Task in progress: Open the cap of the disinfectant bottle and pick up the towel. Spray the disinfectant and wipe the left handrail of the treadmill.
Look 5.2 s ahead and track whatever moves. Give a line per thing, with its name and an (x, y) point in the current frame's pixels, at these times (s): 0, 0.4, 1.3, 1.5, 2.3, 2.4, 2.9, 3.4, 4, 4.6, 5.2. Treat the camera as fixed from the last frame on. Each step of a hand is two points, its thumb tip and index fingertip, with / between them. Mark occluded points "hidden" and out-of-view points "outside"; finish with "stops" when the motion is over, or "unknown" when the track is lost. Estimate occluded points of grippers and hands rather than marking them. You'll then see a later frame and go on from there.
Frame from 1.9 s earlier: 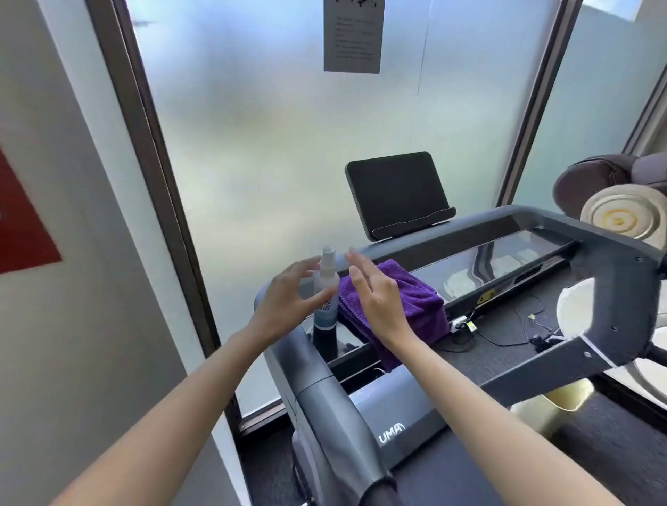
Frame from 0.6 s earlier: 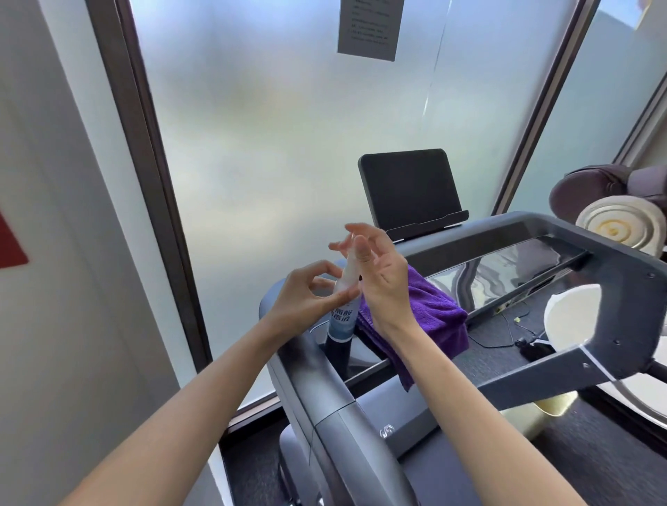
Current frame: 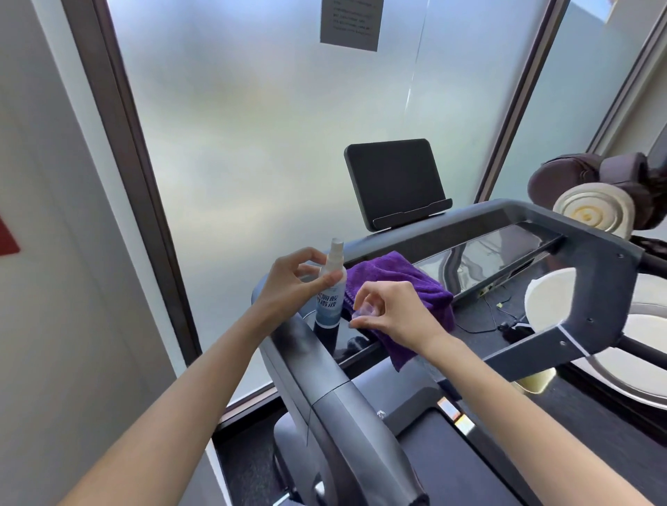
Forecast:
small white spray bottle with blue label: (331, 292) (331, 291) (359, 253) (399, 246) (431, 266) (440, 266) (442, 264) (468, 371) outside outside outside
clear plastic bottle cap: (366, 310) (355, 320) stops
purple towel: (404, 295) (404, 295) (404, 295) (404, 295) (408, 287) (410, 271) (396, 229) (343, 408) hidden hidden hidden
left hand: (341, 273)/(332, 270) (339, 276)/(331, 273) (318, 239)/(321, 237) (371, 272)/(362, 257) (400, 261)/(395, 255) (401, 248)/(395, 247) (376, 183)/(366, 196) (309, 260)/(293, 260) outside unknown
right hand: (347, 327)/(358, 313) (343, 337)/(347, 319) (352, 251)/(375, 191) (388, 249)/(411, 196) (414, 262)/(430, 217) (420, 260)/(441, 215) (409, 242)/(435, 203) (426, 287)/(434, 258) (608, 489)/outside outside (591, 500)/outside

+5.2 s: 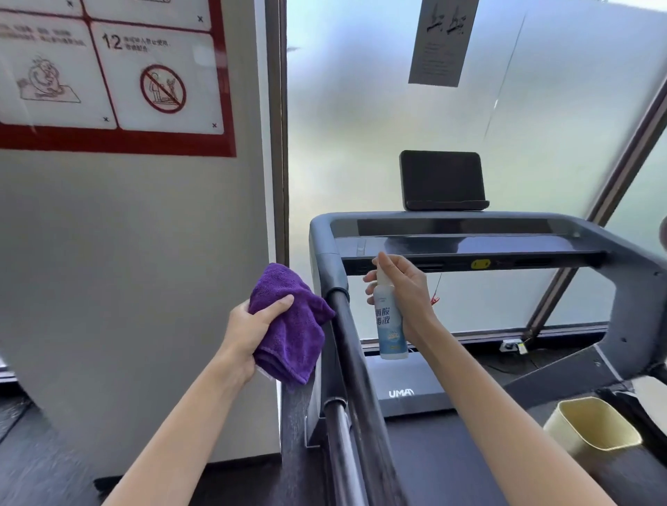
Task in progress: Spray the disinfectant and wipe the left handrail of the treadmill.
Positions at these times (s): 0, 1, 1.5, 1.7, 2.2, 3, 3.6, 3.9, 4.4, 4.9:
small white spray bottle with blue label: (389, 314) (383, 305) (381, 308) (375, 303) (373, 298) (395, 320) (411, 333) (414, 333) (423, 342) (452, 391)
purple towel: (290, 323) (296, 307) (296, 308) (297, 307) (297, 306) (281, 321) (285, 337) (282, 337) (286, 343) (294, 387)
left hand: (295, 295)/(287, 296) (302, 280)/(295, 282) (302, 281)/(293, 282) (303, 280)/(294, 281) (302, 280)/(295, 281) (289, 292)/(280, 288) (294, 307)/(283, 303) (292, 309)/(280, 305) (294, 314)/(283, 308) (303, 350)/(288, 342)
right hand: (377, 254)/(373, 266) (376, 248)/(379, 259) (376, 252)/(379, 262) (380, 252)/(372, 265) (355, 270)/(375, 245) (375, 308)/(378, 264) (391, 325)/(381, 286) (396, 324)/(388, 284) (397, 332)/(395, 286) (424, 371)/(416, 328)

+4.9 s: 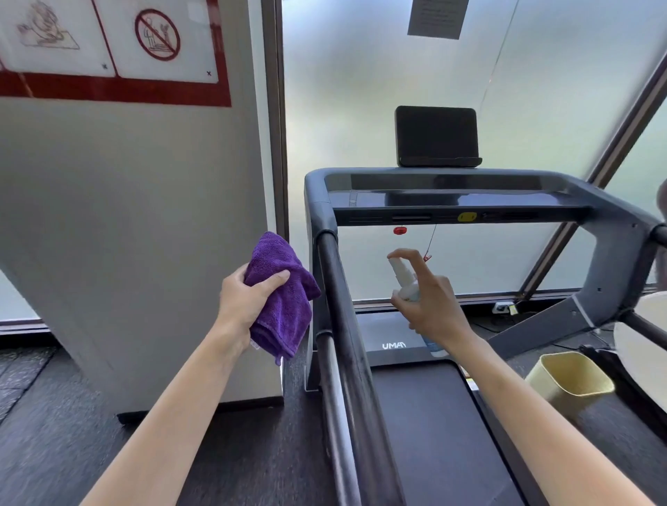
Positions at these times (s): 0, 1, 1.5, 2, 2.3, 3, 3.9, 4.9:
small white spray bottle with blue label: (419, 307) (448, 382) (492, 480) (487, 457) (471, 442) (421, 372) (439, 380) (403, 321)
purple towel: (281, 295) (287, 343) (290, 382) (300, 391) (362, 429) (349, 328) (353, 363) (333, 260)
left hand: (290, 270)/(278, 265) (298, 314)/(284, 305) (306, 354)/(293, 344) (311, 361)/(300, 347) (409, 441)/(381, 393) (374, 315)/(358, 300) (373, 361)/(364, 332) (350, 262)/(342, 246)
right hand: (397, 292)/(391, 255) (428, 365)/(416, 312) (458, 438)/(447, 389) (448, 423)/(441, 375) (431, 407)/(429, 366) (391, 352)/(389, 315) (403, 358)/(409, 318) (380, 306)/(381, 266)

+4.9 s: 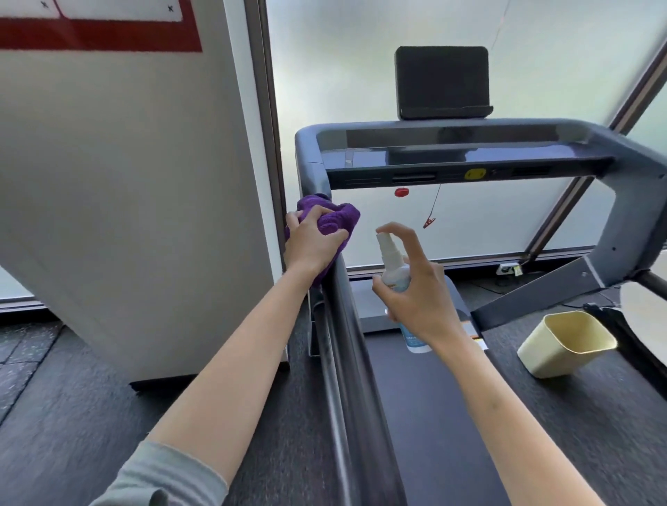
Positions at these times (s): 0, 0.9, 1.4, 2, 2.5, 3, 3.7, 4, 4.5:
small white spray bottle with blue label: (403, 294) (401, 289) (432, 307) (425, 335) (464, 382) (475, 434) outside outside outside
purple towel: (326, 227) (326, 225) (334, 280) (339, 298) (352, 347) (364, 400) outside (361, 406) outside
left hand: (345, 230)/(336, 212) (336, 214)/(327, 196) (345, 270)/(340, 253) (362, 292)/(357, 269) (368, 334)/(362, 312) (384, 382)/(369, 346) outside/(399, 502) (391, 399)/(366, 350) outside/(404, 478)
right hand: (377, 278)/(378, 233) (379, 272)/(377, 231) (408, 286)/(415, 241) (399, 316)/(403, 270) (427, 353)/(440, 305) (433, 396)/(446, 358) outside/(518, 493) (462, 495)/(505, 470) outside/(494, 493)

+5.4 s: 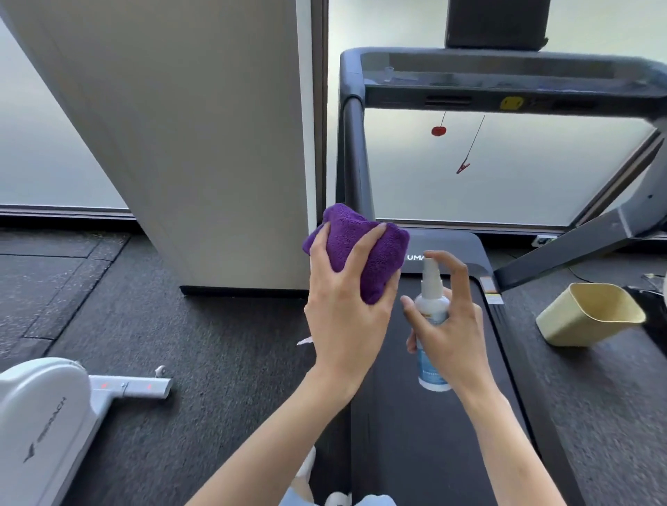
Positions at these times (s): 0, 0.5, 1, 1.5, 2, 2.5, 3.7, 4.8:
small white spray bottle with blue label: (432, 324) (445, 382) (445, 385) (455, 460) (452, 434) (433, 350) (410, 172) (433, 226)
purple towel: (359, 254) (307, 317) (360, 271) (349, 317) (345, 339) (355, 295) (354, 147) (358, 189)
left hand: (400, 269)/(379, 224) (318, 307)/(292, 266) (404, 294)/(384, 246) (392, 341)/(368, 285) (372, 367)/(364, 328) (376, 267)/(338, 217) (372, 118)/(365, 142) (381, 166)/(369, 180)
right hand: (404, 296)/(427, 259) (408, 363)/(430, 321) (418, 356)/(444, 318) (424, 412)/(456, 381) (425, 387)/(457, 352) (408, 319)/(435, 278) (392, 167)/(407, 123) (413, 209)/(439, 164)

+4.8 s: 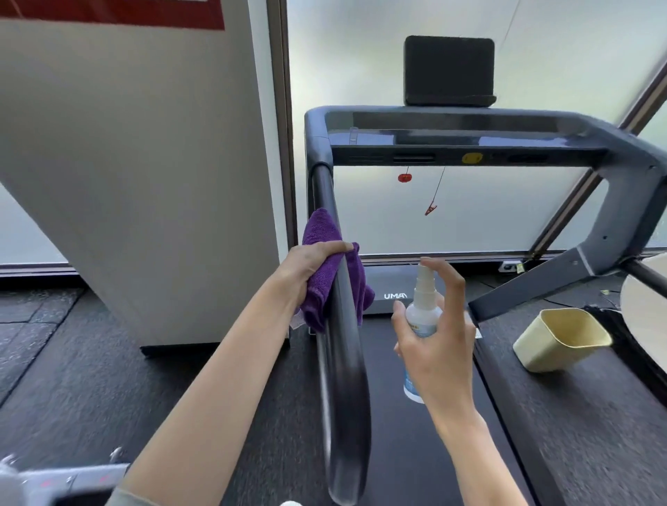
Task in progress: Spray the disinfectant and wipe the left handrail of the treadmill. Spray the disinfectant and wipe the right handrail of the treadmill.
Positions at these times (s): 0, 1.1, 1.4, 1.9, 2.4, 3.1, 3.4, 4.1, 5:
small white spray bottle with blue label: (421, 330) (394, 461) (276, 458) (265, 353) (281, 335) (278, 327) (263, 367) (251, 427) (263, 385)
purple towel: (333, 271) (293, 401) (213, 364) (217, 291) (256, 270) (254, 255) (259, 268) (255, 297) (313, 279)
left hand: (357, 249)/(344, 259) (324, 361)/(316, 346) (227, 333)/(243, 321) (233, 265)/(240, 263) (274, 250)/(281, 251) (271, 245)/(282, 248) (276, 260)/(285, 262) (270, 289)/(289, 291) (309, 302)/(337, 290)
right hand: (397, 304)/(422, 265) (370, 410)/(392, 372) (267, 405)/(291, 360) (270, 337)/(287, 302) (290, 324)/(312, 297) (288, 320)/(313, 306) (278, 364)/(300, 345) (270, 418)/(293, 413) (283, 378)/(305, 358)

